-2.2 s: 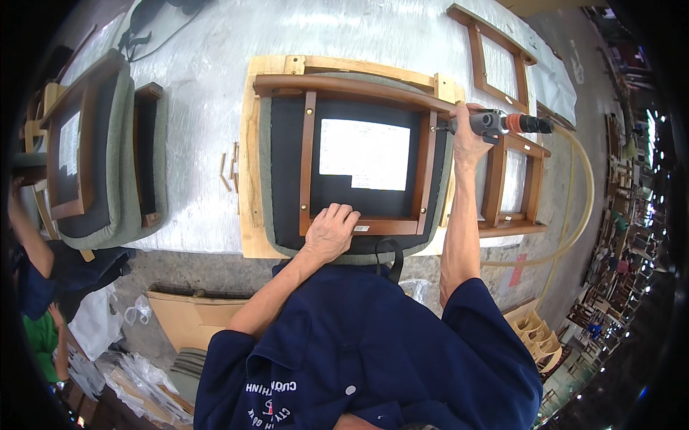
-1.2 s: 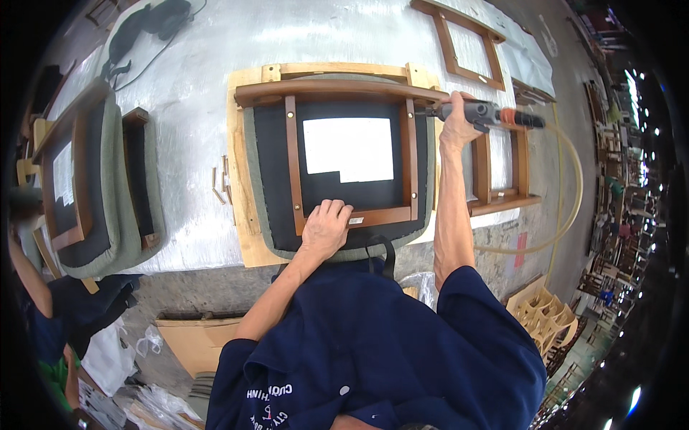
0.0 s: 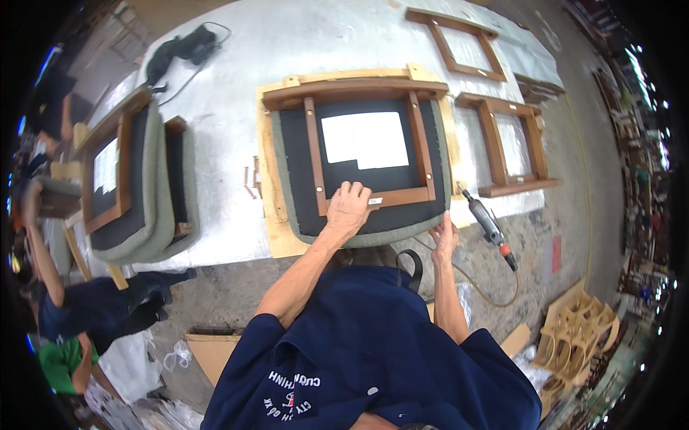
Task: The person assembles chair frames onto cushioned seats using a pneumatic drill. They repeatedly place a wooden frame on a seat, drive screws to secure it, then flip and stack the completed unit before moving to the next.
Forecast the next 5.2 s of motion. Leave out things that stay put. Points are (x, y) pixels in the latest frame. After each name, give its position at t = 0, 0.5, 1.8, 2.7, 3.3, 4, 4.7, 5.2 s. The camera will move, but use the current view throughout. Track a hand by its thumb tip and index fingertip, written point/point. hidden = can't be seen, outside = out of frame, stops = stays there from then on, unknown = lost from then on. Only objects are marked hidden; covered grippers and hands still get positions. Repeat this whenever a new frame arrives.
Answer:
green seat with wooden frame attached: (361, 159) (400, 196) (183, 152) (118, 171) (110, 148) (105, 169) stops
green seat cushion: hidden hidden hidden hidden (326, 392) (328, 376) (320, 409) (351, 403)
left hand: (371, 207)/(367, 194) (403, 194)/(377, 177) (90, 174)/(103, 182) (70, 179)/(71, 185) (93, 163)/(85, 156) (130, 303)/(120, 298) (190, 314)/(183, 300) (297, 310)/(297, 299)
right hand: (446, 212)/(441, 214) (510, 213)/(522, 190) (307, 111)/(306, 85) (119, 173)/(135, 151) (303, 327)/(315, 325) (332, 355)/(346, 346) (310, 402)/(315, 397) outside

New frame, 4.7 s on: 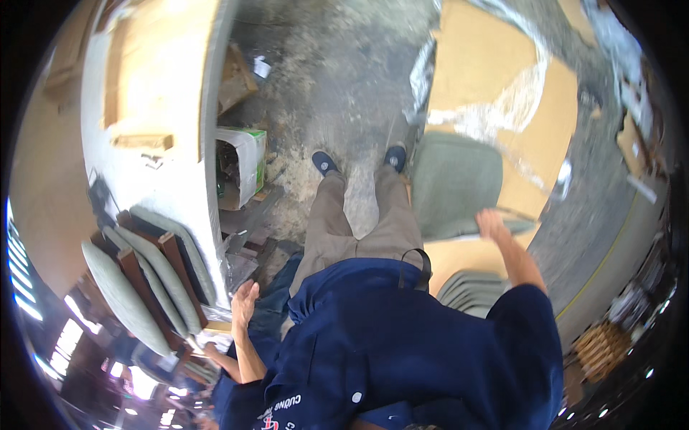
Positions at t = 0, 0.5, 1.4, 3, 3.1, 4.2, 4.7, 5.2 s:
green seat cushion: (497, 228) (455, 173) (90, 81) (162, 58) stops
brown wooden chair frame: outside outside outside outside outside hidden (121, 68) (144, 53)
left hand: (256, 285)/(251, 282) (283, 162)/(291, 155) (111, 182)/(115, 156) (173, 62)/(156, 86) (174, 61)/(156, 87) (55, 102)/(77, 62) (141, 81)/(159, 100) (145, 91)/(141, 101)
right hand: (481, 231)/(479, 220) (492, 269)/(509, 265) unknown

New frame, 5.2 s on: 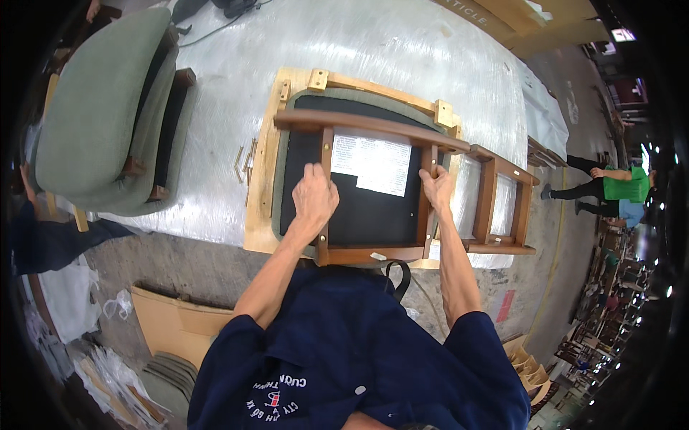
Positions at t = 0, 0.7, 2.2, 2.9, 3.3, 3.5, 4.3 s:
pneumatic drill: (453, 269) (453, 269) (471, 270) (501, 163) (491, 151) (489, 152) (497, 149)
brown wooden chair frame: (375, 185) (372, 166) (367, 156) stops
left hand: (330, 183)/(321, 173) (326, 160)/(315, 146) (361, 230)/(369, 217) stops
right hand: (423, 171)/(428, 173) (432, 145)/(428, 156) (459, 250)/(466, 249) (482, 139)/(484, 138) (467, 132)/(470, 132) stops

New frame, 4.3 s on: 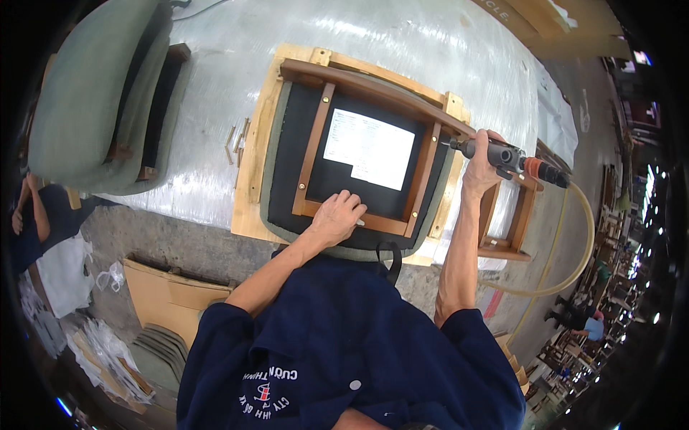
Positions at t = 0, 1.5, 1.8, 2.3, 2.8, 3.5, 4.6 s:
pneumatic drill: (506, 158) (403, 217) (345, 200) (332, 193) (353, 119) (362, 63) (450, 280)
left hand: (353, 222)/(364, 208) (361, 216)/(365, 205) (354, 208)/(361, 197) (355, 210)/(364, 194) (355, 213)/(358, 208) (355, 216)/(357, 210) (361, 218)/(356, 205)
right hand: (478, 134)/(484, 133) (368, 187)/(383, 178) (314, 177)/(327, 166) (308, 176)/(318, 169) (321, 103)/(337, 94) (333, 66)/(342, 67) (467, 275)/(455, 264)

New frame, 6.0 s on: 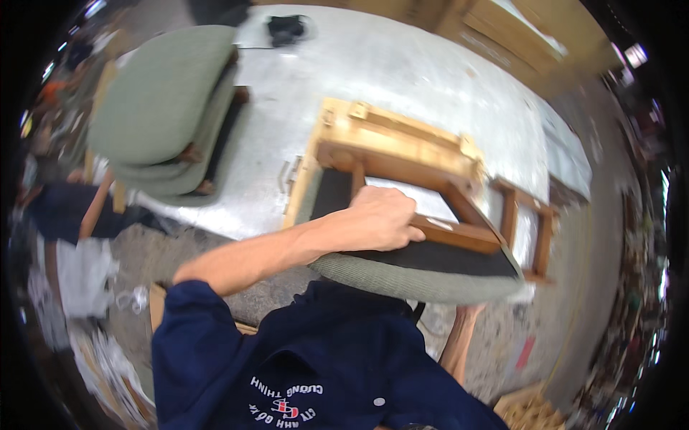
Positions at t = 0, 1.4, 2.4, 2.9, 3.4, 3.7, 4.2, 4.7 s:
green seat cushion: (409, 242) outside (162, 91) (158, 84) stops
brown wooden chair frame: (415, 204) hidden (163, 49) (152, 46) stops
left hand: (415, 236)/(394, 221) (125, 76)/(175, 42) (137, 177)/(137, 181) (325, 397)/(335, 399) (279, 354)/(288, 354) (265, 395)/(272, 387) (237, 243)/(231, 228) (188, 267)/(179, 253)
right hand: (506, 274)/(499, 256) (605, 124)/(583, 95) (189, 126)/(180, 93) (195, 209)/(189, 185) (182, 311)/(171, 304) (185, 335)/(182, 328) (222, 341)/(218, 335) (233, 353)/(232, 345)

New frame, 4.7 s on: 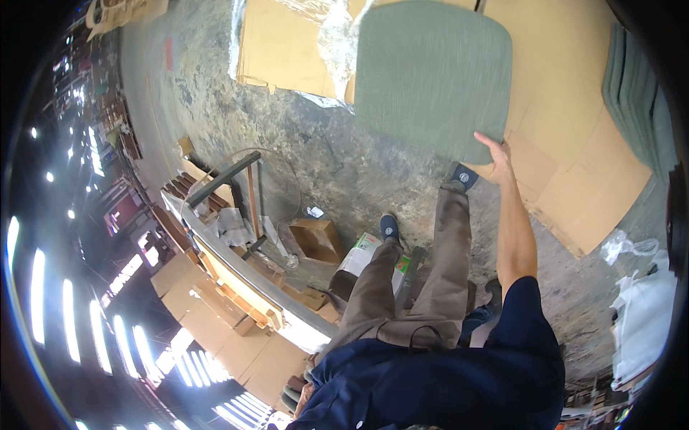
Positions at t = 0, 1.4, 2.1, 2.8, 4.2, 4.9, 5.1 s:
green seat cushion: (433, 82) (182, 300) (212, 313) (247, 288) (251, 282) stops
brown wooden chair frame: (170, 297) (170, 297) (170, 297) (170, 297) (170, 297) (172, 271) (181, 294)
left hand: (315, 364)/(321, 371) (206, 299)/(201, 277) (255, 350)/(257, 342) (261, 312)/(275, 296) (271, 297)/(278, 283) (259, 307)/(270, 301) (239, 308)/(248, 303)
right hand: (476, 136)/(487, 136) (138, 338)/(132, 330) (171, 288)/(172, 301) (214, 260)/(212, 248) (198, 254)/(193, 247) (174, 228)/(175, 220) (177, 253)/(178, 249)

